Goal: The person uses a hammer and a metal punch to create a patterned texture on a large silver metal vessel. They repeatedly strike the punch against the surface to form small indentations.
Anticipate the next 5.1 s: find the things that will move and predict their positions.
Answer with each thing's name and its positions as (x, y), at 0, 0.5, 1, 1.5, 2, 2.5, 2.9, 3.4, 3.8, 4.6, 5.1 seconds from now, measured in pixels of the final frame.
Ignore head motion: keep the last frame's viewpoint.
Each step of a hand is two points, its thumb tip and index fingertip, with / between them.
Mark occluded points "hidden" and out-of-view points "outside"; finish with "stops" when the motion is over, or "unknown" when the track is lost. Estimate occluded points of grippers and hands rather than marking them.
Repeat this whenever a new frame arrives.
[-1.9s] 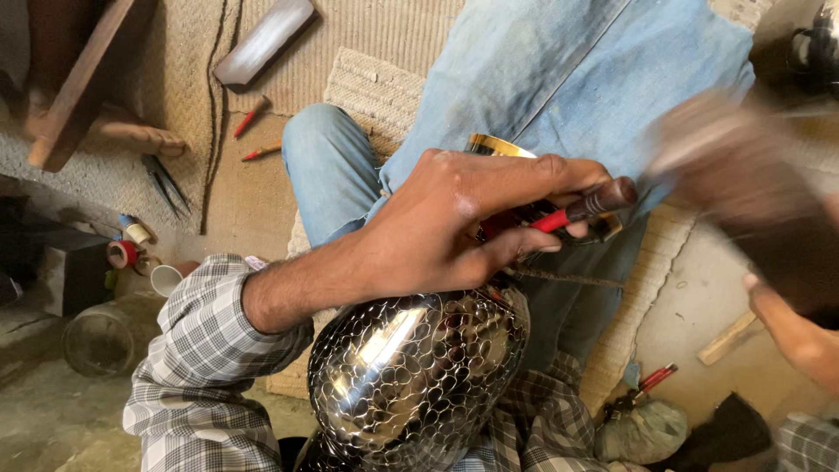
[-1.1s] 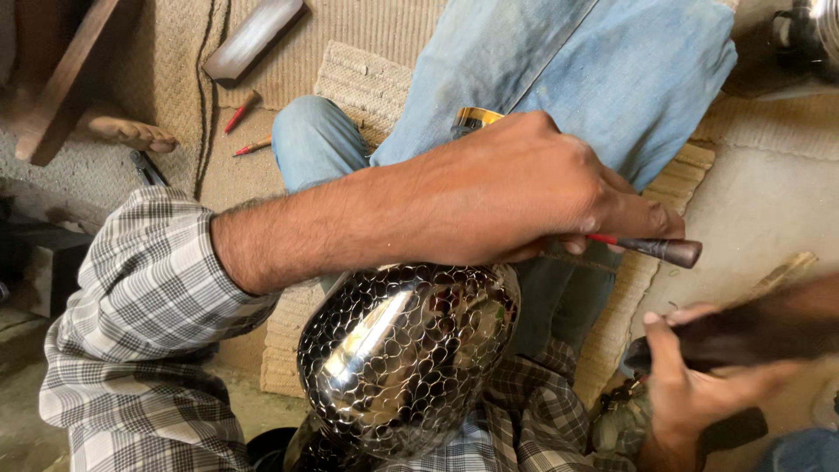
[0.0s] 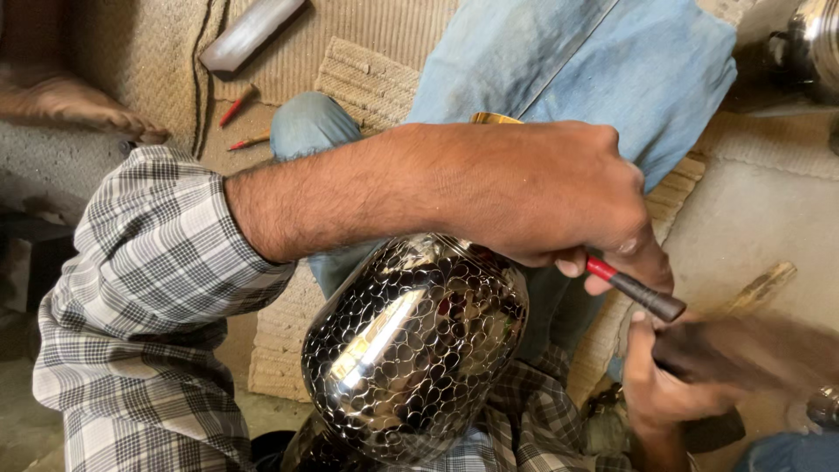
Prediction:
red-handled metal punch: (623, 282) (611, 290) (613, 282) (620, 227) (603, 200) (550, 164) (528, 161) (607, 224) (608, 245) (603, 284) (596, 295)
dark wooden mallet stick: (741, 357) (758, 384) (767, 394) (788, 334) (765, 193) (734, 129) (691, 153) (809, 265) (782, 378) (744, 351) (758, 398)
engraved shiny metal vase: (413, 341) (413, 336) (415, 337) (414, 346) (417, 366) (409, 352) (410, 347) (408, 347) (407, 348) (415, 335) (420, 332)
left hand: (604, 275)/(679, 301) (590, 284)/(644, 321) (575, 261)/(665, 297) (560, 198)/(665, 202) (565, 209)/(645, 149) (528, 199)/(565, 131) (516, 202)/(525, 142) (558, 222)/(664, 189) (537, 243)/(653, 234) (569, 282)/(666, 308) (569, 287)/(645, 329)
right hand: (649, 321)/(712, 323) (667, 327)/(716, 333) (696, 328)/(758, 340) (729, 307)/(749, 320) (750, 271)/(752, 266) (735, 240)/(756, 193) (745, 228)/(756, 124) (728, 298)/(762, 296) (722, 336)/(779, 333) (688, 327)/(744, 346) (677, 346)/(682, 333)

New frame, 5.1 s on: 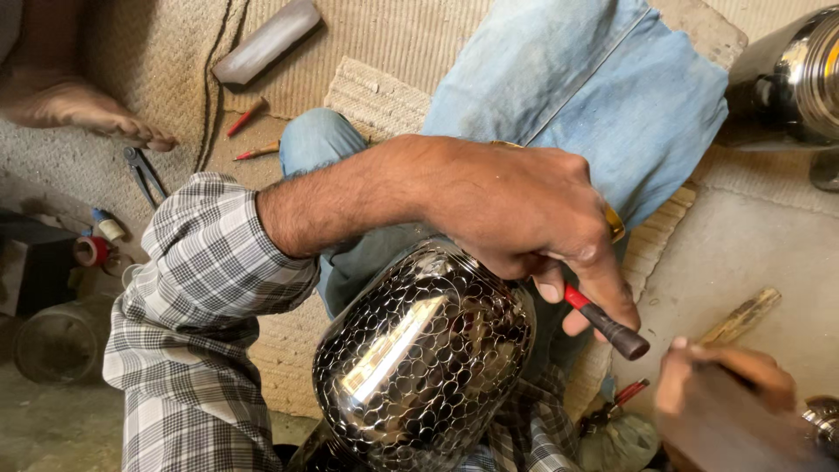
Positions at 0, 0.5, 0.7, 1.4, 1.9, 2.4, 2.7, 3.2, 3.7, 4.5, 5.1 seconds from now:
red-handled metal punch: (595, 315) (602, 271) (604, 230) (595, 219) (551, 186) (512, 140) (547, 114) (669, 192) (653, 224) (636, 225) (610, 230)
dark wooden mallet stick: (747, 420) (784, 360) (798, 364) (796, 211) (804, 162) (754, 167) (730, 320) (686, 318) (686, 318) (682, 335) (664, 339)
engraved shiny metal vase: (422, 347) (424, 355) (425, 361) (424, 365) (422, 369) (417, 355) (417, 346) (395, 311) (387, 298) (378, 285) (369, 287)
left hand: (568, 306)/(643, 349) (556, 243)/(632, 257) (567, 226)/(654, 195) (567, 236)/(626, 187) (530, 209)/(566, 146) (526, 181)/(525, 112) (543, 156)/(568, 95) (636, 185)/(720, 173) (647, 201)/(717, 219) (613, 208)/(673, 212) (583, 209)/(659, 234)
right hand: (669, 366)/(674, 354) (700, 339)/(731, 344) (749, 341)/(772, 352) (718, 296)/(741, 290) (727, 255)/(751, 225) (703, 246)/(725, 238) (635, 290)/(758, 289) (573, 305)/(645, 291) (566, 314)/(626, 307) (599, 315)/(693, 336) (571, 304)/(665, 332)

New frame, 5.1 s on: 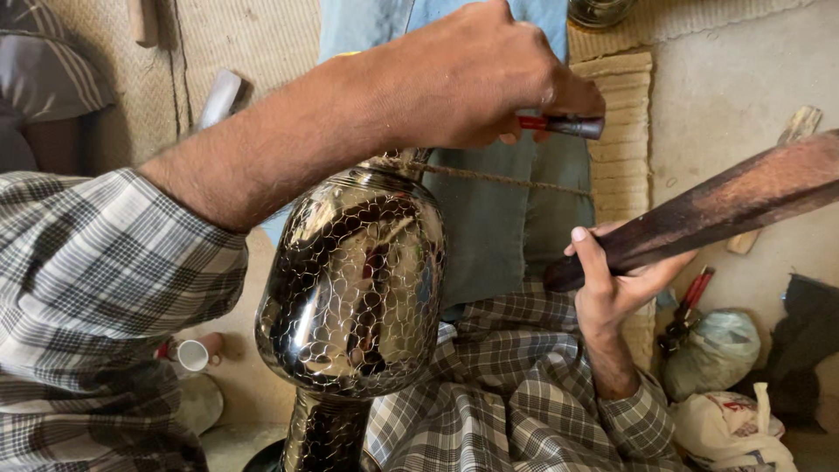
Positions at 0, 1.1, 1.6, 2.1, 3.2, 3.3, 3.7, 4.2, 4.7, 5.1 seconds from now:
red-handled metal punch: (553, 125) (558, 106) (550, 110) (551, 130) (539, 137) (538, 136) (541, 109) (515, 91) (492, 89) (496, 92)
dark wooden mallet stick: (701, 216) (646, 158) (678, 161) (694, 178) (703, 213) (609, 178) (674, 152) (688, 122) (667, 106) (645, 123)
left hand: (519, 118)/(601, 103) (513, 106)/(587, 71) (509, 104)/(598, 76) (520, 138)/(599, 115) (504, 145)/(588, 131) (506, 145)/(592, 127) (468, 109)/(580, 75) (468, 94)/(524, 63) (457, 99)/(493, 65) (484, 95)/(508, 61)
right hand: (588, 226)/(700, 209) (611, 223)/(700, 180) (608, 226)/(705, 179) (587, 223)/(695, 192) (577, 229)/(706, 218) (564, 233)/(659, 200) (597, 218)/(688, 169) (658, 183)/(777, 118) (672, 174)/(701, 108) (660, 180)/(713, 125)

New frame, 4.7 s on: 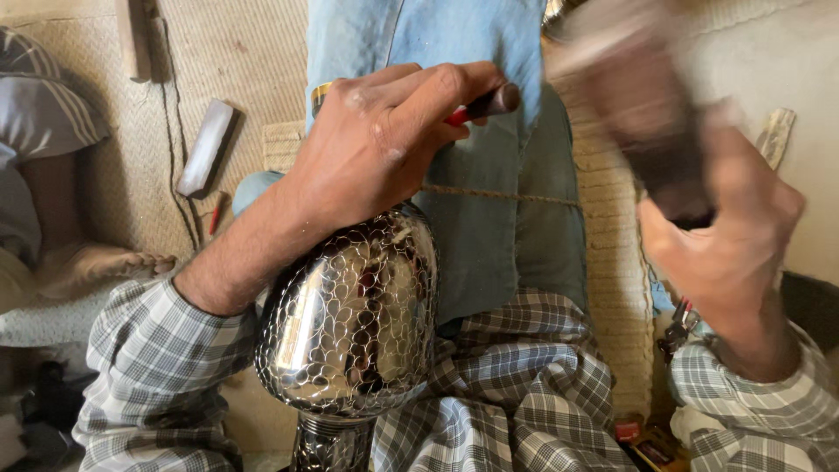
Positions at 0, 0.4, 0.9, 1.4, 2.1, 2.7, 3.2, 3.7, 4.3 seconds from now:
red-handled metal punch: (477, 109) (481, 111) (515, 127) (521, 149) (525, 140) (527, 130) (502, 91) (480, 106) (510, 104)
dark wooden mallet stick: (645, 115) (626, 132) (734, 199) (690, 183) (700, 196) (704, 171) (671, 107) (670, 98) (753, 135)
left hand: (444, 119)/(476, 86) (470, 114)/(490, 82) (485, 131)/(546, 102) (481, 120)/(548, 127) (498, 155)/(573, 130) (503, 137)/(572, 115) (469, 109)/(502, 67) (459, 119)/(480, 88) (484, 124)/(526, 78)
right hand: (655, 179)/(676, 117) (644, 185)/(689, 132) (633, 234)/(759, 219) (577, 220)/(635, 194) (581, 229)/(702, 216) (600, 218)/(720, 184) (678, 167)/(728, 108) (692, 160)/(749, 90) (672, 199)/(787, 162)

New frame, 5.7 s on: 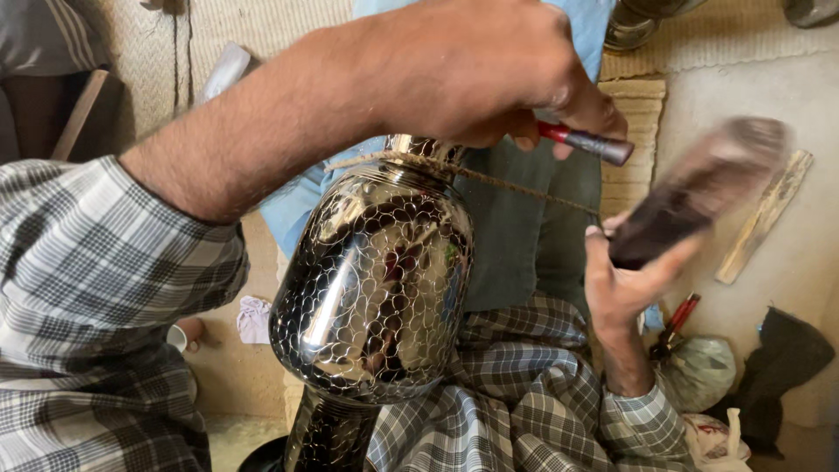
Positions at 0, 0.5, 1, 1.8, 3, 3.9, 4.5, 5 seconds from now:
red-handled metal punch: (577, 139) (577, 138) (577, 92) (529, 76) (578, 106) (602, 123) (603, 103) (575, 62)
dark wooden mallet stick: (692, 194) (724, 212) (769, 132) outside (820, 215) (787, 177) (743, 147) outside
engraved shiny metal vase: (374, 282) (377, 282) (380, 290) (384, 292) (388, 286) (398, 285) (397, 288) (392, 293)
left hand: (548, 144)/(618, 136) (553, 148)/(626, 140) (532, 103)/(609, 51) (513, 96)/(533, 47) (543, 111)/(614, 68) (558, 132)/(661, 107) (546, 98)/(648, 78) (531, 90)/(593, 22)
right hand: (600, 231)/(708, 218) (612, 221)/(748, 215) (694, 188)/(799, 147) (762, 168)/(833, 94) (739, 193)/outside (667, 227)/(811, 205) (705, 206)/(776, 173) (774, 151)/(788, 97)

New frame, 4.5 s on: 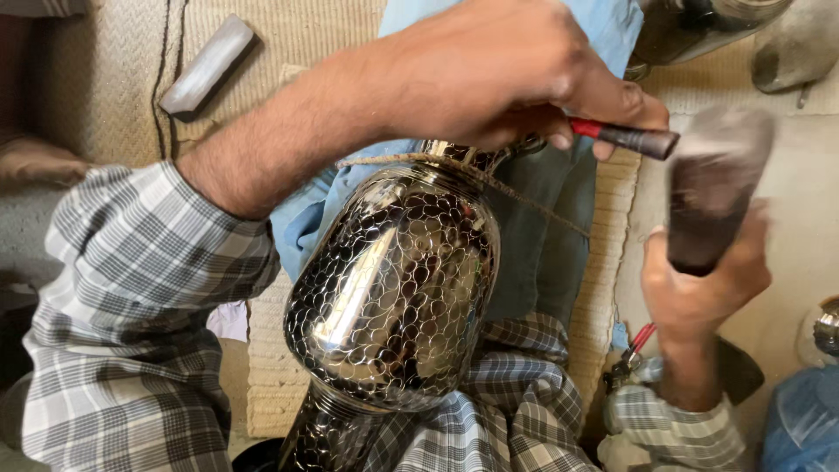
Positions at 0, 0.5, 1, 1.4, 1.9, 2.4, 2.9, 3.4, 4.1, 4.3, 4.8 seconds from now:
red-handled metal punch: (613, 134) (599, 92) (553, 65) (567, 78) (601, 126) (616, 114) (611, 134) (614, 97) (561, 53) (548, 53) (542, 49)
dark wooden mallet stick: (712, 190) (803, 131) (819, 84) (813, 94) (795, 173) (737, 190) (761, 212) (819, 126) outside outside outside
engraved shiny metal vase: (393, 288) (392, 294) (394, 292) (396, 291) (399, 286) (401, 286) (404, 285) (404, 288) (406, 292) stops
left hand: (559, 121)/(659, 117) (549, 112)/(625, 59) (538, 92)/(571, 26) (544, 102)/(586, 50) (568, 128)/(646, 98) (578, 113)/(667, 90) (574, 129)/(666, 128) (576, 97)/(658, 63) (550, 87)/(569, 5) (541, 82)/(555, 21) (542, 85)/(547, 18)
right hand: (671, 238)/(742, 217) (739, 197)/(757, 151) (764, 174)/(767, 150) (779, 197)/(787, 181) (740, 216)/(795, 198) (691, 232)/(791, 209) (726, 241)/(810, 230) (751, 195)/(810, 170) (823, 124)/(835, 110) (816, 122)/(830, 103) (803, 95)/(817, 70)

